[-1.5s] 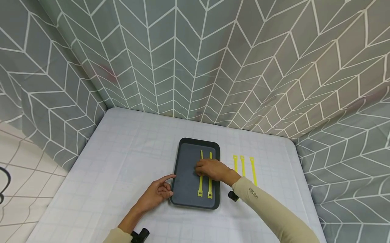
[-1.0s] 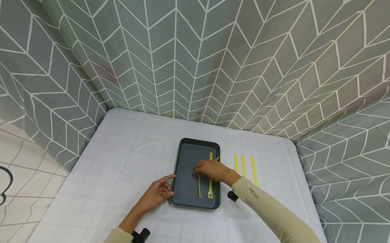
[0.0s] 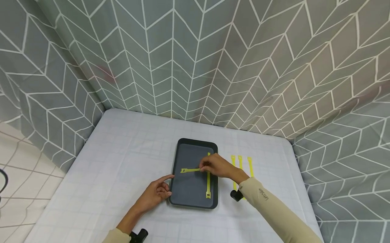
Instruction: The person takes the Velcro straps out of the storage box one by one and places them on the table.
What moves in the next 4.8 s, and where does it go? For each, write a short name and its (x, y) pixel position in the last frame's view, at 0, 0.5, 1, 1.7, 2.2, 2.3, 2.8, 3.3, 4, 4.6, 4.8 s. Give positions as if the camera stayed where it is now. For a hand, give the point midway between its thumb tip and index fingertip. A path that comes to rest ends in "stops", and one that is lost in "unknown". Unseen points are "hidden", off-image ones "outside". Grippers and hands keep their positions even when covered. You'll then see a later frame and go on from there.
yellow Velcro strap: (202, 169) (208, 168) (218, 166) (227, 172) (228, 174) stops
right hand: (199, 172) (204, 168) (216, 164) (227, 172) (229, 174) (229, 173) (229, 174) (228, 175) (228, 174) (228, 171) (229, 169)

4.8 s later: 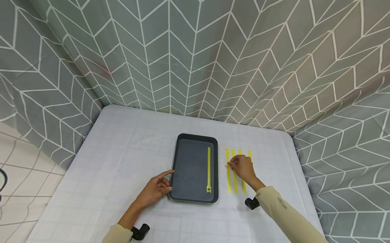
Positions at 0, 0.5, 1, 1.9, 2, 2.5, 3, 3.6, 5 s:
yellow Velcro strap: (209, 169) (209, 169) (209, 169) (209, 169) (209, 169) (208, 171) (208, 170) (203, 168) (223, 162)
right hand: (229, 164) (218, 163) (210, 164) (204, 174) (204, 174) (206, 174) (206, 174) (201, 171) (223, 160)

